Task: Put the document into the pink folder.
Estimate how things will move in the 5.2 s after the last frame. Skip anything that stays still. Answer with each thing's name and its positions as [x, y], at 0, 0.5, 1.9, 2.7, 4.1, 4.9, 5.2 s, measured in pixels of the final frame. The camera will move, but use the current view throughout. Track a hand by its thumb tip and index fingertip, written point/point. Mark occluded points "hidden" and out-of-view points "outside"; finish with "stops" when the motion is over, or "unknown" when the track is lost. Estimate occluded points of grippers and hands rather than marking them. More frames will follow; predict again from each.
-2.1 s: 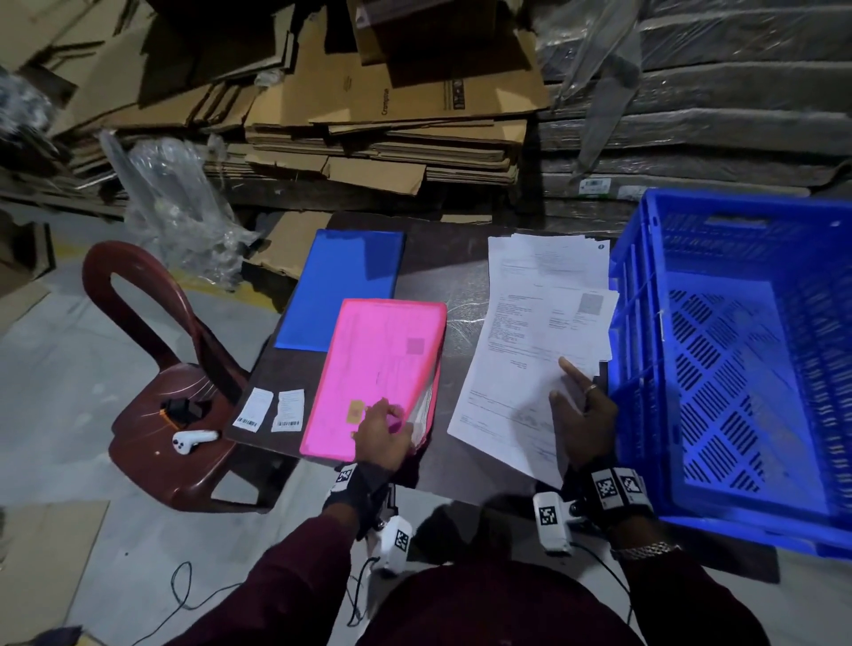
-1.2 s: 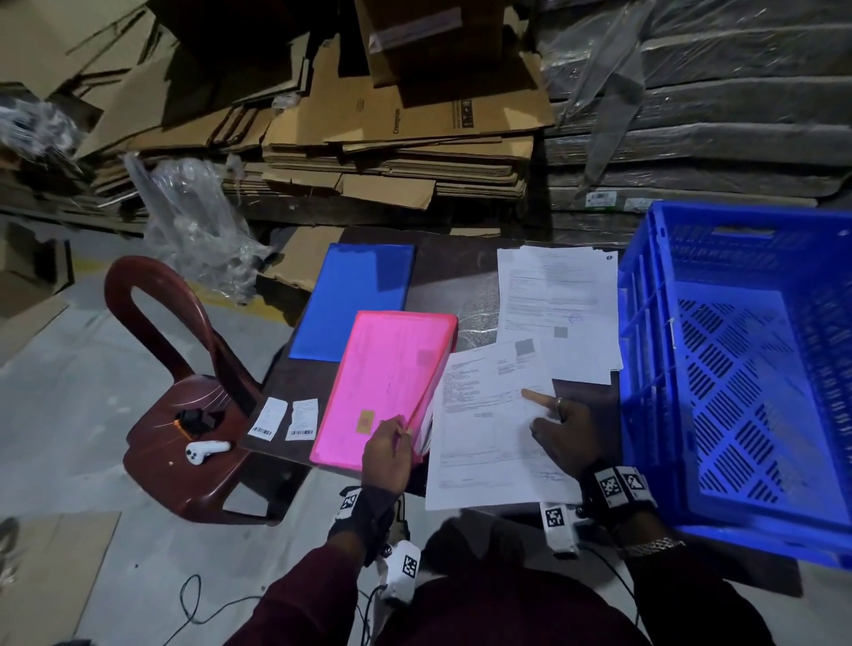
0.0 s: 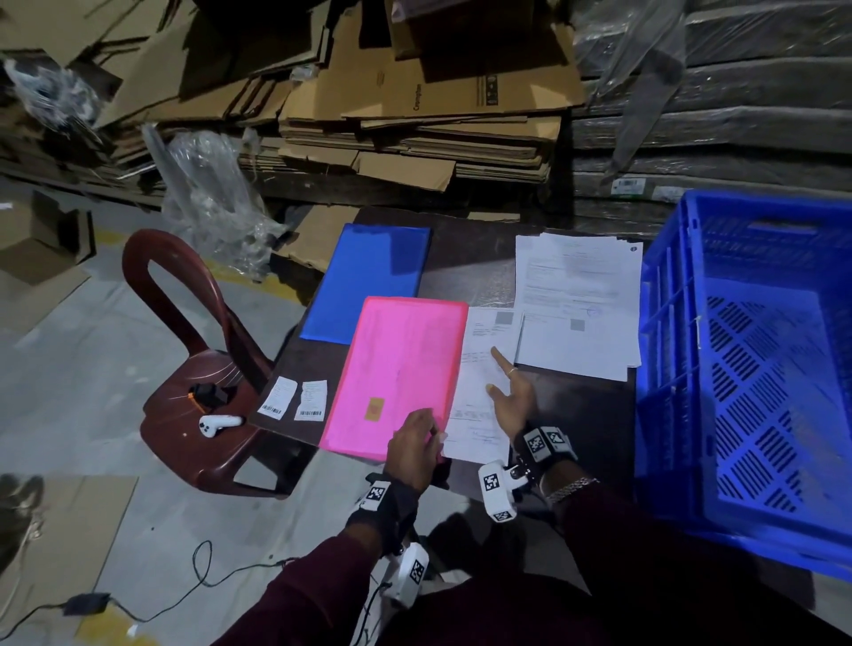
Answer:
pink zip folder: [397, 377] [397, 378] [416, 380] [421, 375] stops
left hand: [439, 434]/[434, 431] [393, 399]/[379, 390] [368, 402]/[372, 370] [369, 405]/[375, 367] [430, 448]/[426, 407] [435, 482]/[443, 441] [437, 479]/[443, 439]
right hand: [494, 392]/[494, 354] [493, 395]/[519, 357] [485, 388]/[478, 364] [501, 407]/[492, 386] [487, 464]/[491, 456] [465, 489]/[472, 480] [462, 481]/[472, 471]

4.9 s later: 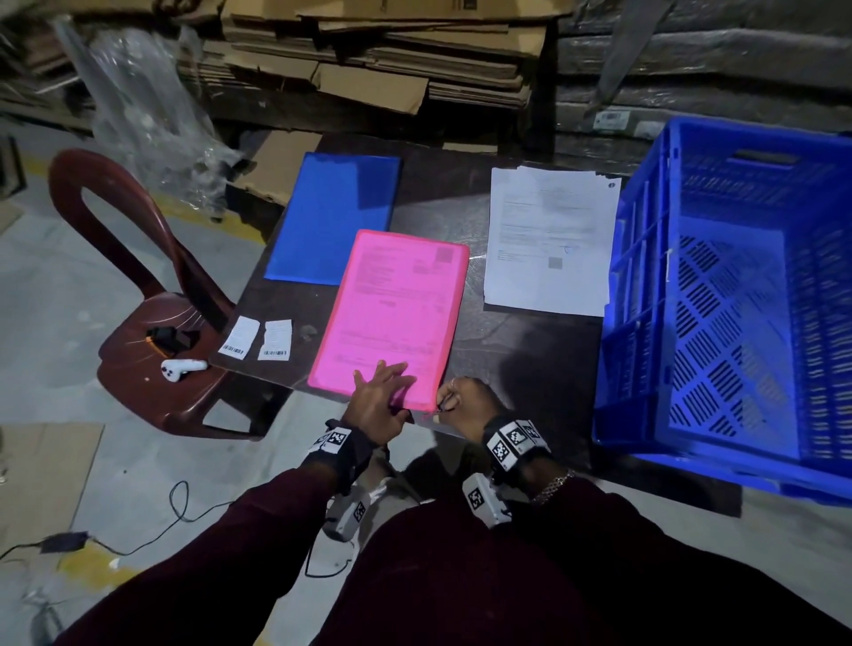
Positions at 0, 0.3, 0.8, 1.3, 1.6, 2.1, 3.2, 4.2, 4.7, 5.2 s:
left hand: [403, 416]/[411, 377] [405, 414]/[411, 376] [431, 402]/[414, 361] [430, 411]/[403, 353] [435, 408]/[406, 353] [434, 409]/[406, 353] [451, 369]/[432, 325] unknown
right hand: [432, 422]/[439, 413] [429, 415]/[438, 405] [443, 417]/[454, 421] [460, 418]/[453, 408] [466, 407]/[458, 386] [470, 368]/[472, 358] [474, 314]/[475, 313] [481, 237]/[482, 224] [438, 307]/[447, 290] [421, 350]/[429, 323]

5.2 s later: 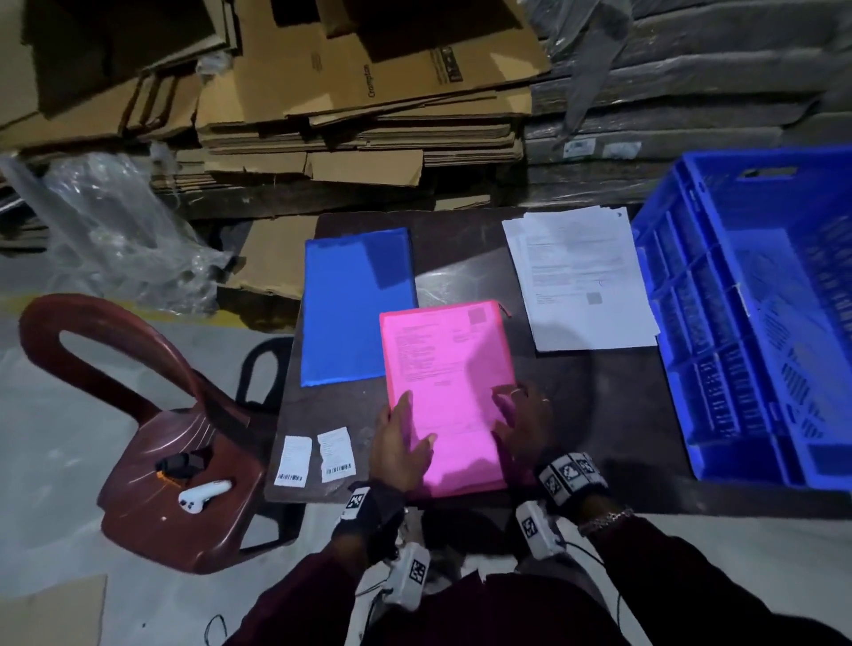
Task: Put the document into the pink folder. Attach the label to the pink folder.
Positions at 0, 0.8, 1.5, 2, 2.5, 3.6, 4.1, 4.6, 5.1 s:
pink zip folder: [453, 397] [483, 414] [505, 415] [495, 437] stops
white barcode label: [337, 454] [337, 454] [337, 454] [337, 454] [337, 454] [334, 454] [323, 429] [366, 409] [415, 422]
left hand: [434, 436]/[410, 394] [483, 485]/[446, 434] [465, 450]/[430, 412] [441, 489]/[423, 443] [470, 492]/[449, 429] [307, 477]/[299, 446] [299, 436]/[296, 421] [327, 396]/[329, 404] [381, 403]/[385, 411]
right hand: [498, 427]/[496, 396] [536, 372]/[495, 358] [562, 410]/[573, 366] [564, 452]/[570, 403] [532, 475]/[533, 409] [337, 456]/[345, 429] [334, 424]/[341, 429] [372, 398]/[374, 396] [424, 409]/[427, 406]

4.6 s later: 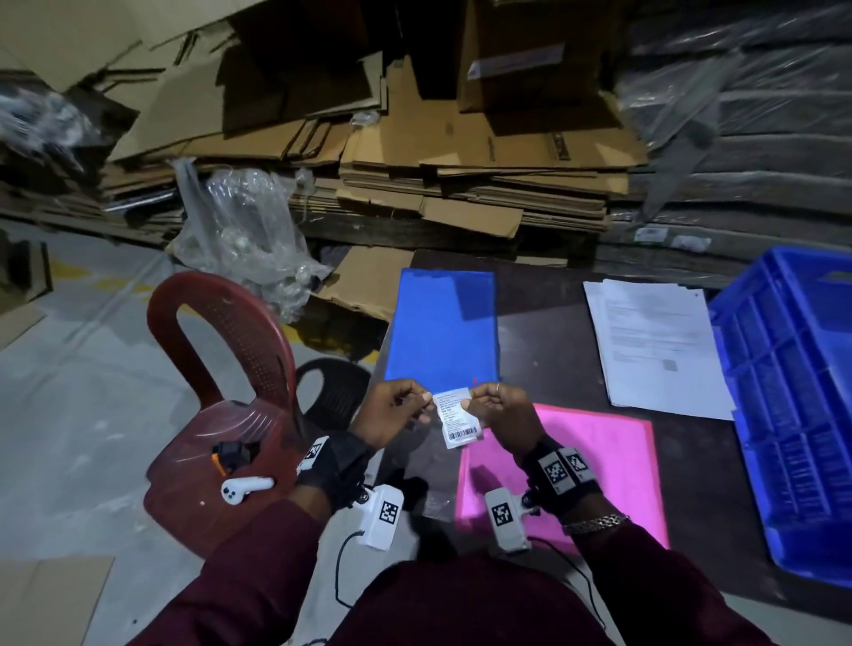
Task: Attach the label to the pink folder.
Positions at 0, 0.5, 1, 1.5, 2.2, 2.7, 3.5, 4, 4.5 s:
white barcode label: [457, 417] [509, 436] [525, 441] [526, 432] [530, 417] [531, 415] [520, 393] [521, 409] [558, 422]
blank label backing paper: hidden hidden hidden hidden hidden hidden hidden [491, 405] [433, 466]
left hand: [426, 396]/[426, 405] [482, 410]/[485, 417] [502, 413]/[508, 417] [502, 410]/[508, 416] [504, 433]/[505, 432] [506, 440]/[510, 434] [501, 419]/[503, 407] [474, 435]/[478, 427] [418, 487]/[418, 488]
right hand: [466, 407]/[469, 405] [517, 425]/[519, 424] [528, 428]/[532, 428] [532, 424]/[536, 423] [541, 412]/[547, 410] [541, 410]/[552, 404] [520, 428]/[523, 406] [542, 411]/[538, 412] [572, 432]/[570, 430]

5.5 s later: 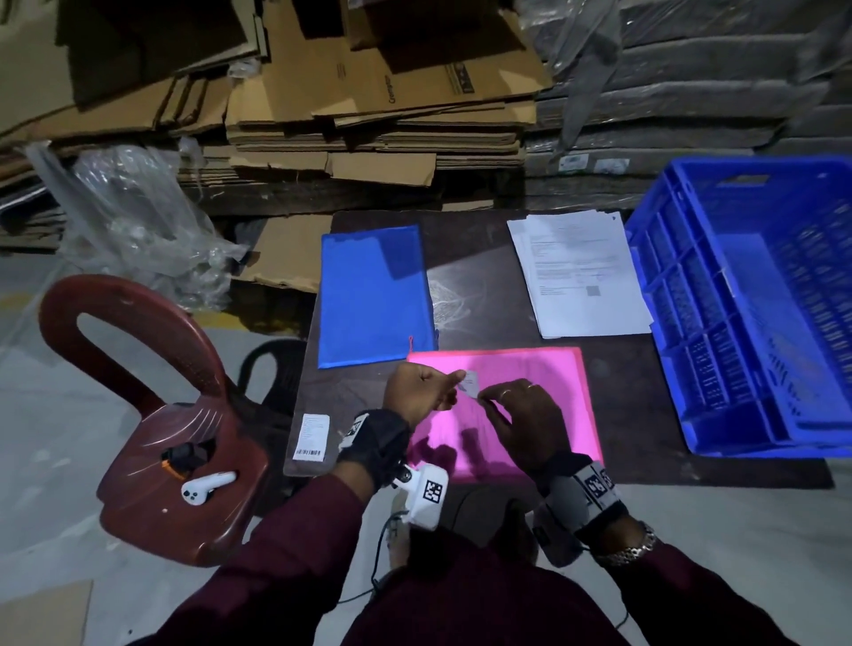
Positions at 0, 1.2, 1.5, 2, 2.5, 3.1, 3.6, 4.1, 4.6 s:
white barcode label: [469, 384] [494, 412] [493, 407] stops
left hand: [462, 372]/[455, 393] [479, 414]/[475, 386] [482, 422]/[481, 391] [485, 416]/[480, 384] [484, 418]/[480, 383] [485, 418]/[477, 380] [488, 414]/[476, 380] [490, 420]/[478, 379] [482, 425]/[490, 397]
right hand: [487, 403]/[486, 400] [509, 417]/[502, 394] [504, 413]/[500, 389] [502, 411]/[498, 385] [504, 414]/[500, 389] [514, 416]/[508, 383] [534, 447]/[510, 411] [519, 427]/[505, 397] [519, 421]/[508, 386]

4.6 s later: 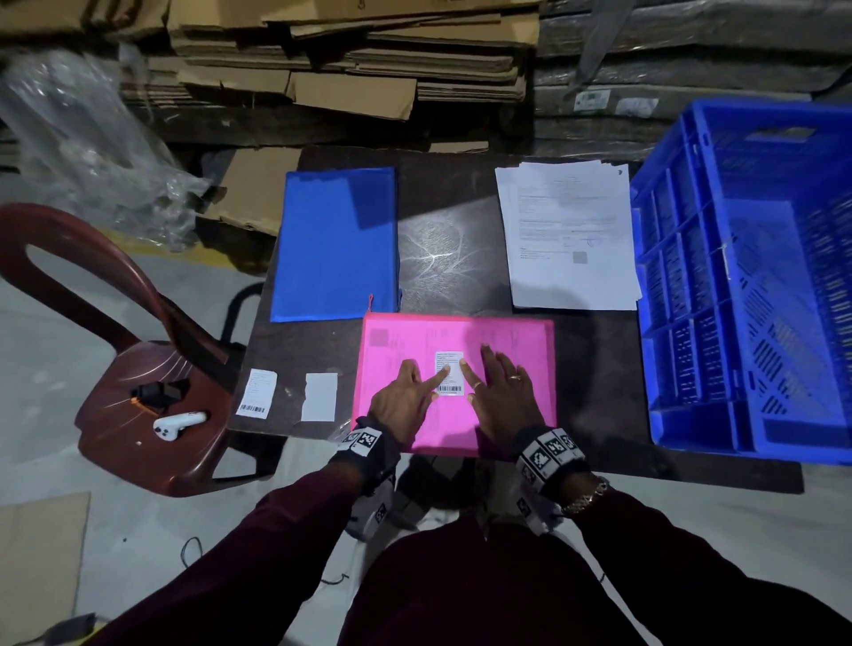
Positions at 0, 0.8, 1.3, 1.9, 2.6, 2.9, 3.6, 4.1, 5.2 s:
pink zip folder: [455, 384] [455, 384] [455, 384] [455, 384] [455, 384] [455, 384] [455, 384] [454, 390] [643, 222]
white barcode label: [449, 373] [450, 373] [449, 374] [449, 374] [448, 374] [448, 374] [448, 372] [447, 379] [648, 188]
left hand: [433, 396]/[445, 368] [437, 379]/[442, 347] [432, 400]/[431, 361] [446, 393]/[430, 361] [427, 389]/[426, 351] [410, 409]/[410, 365] [415, 399]/[392, 365] [394, 396]/[396, 337] [537, 126]/[614, 20]
right hand: [473, 396]/[467, 357] [470, 392]/[467, 355] [473, 413]/[462, 382] [468, 422]/[461, 387] [469, 401]/[455, 361] [448, 407]/[444, 368] [504, 410]/[517, 360] [516, 409]/[535, 353] [774, 307]/outside

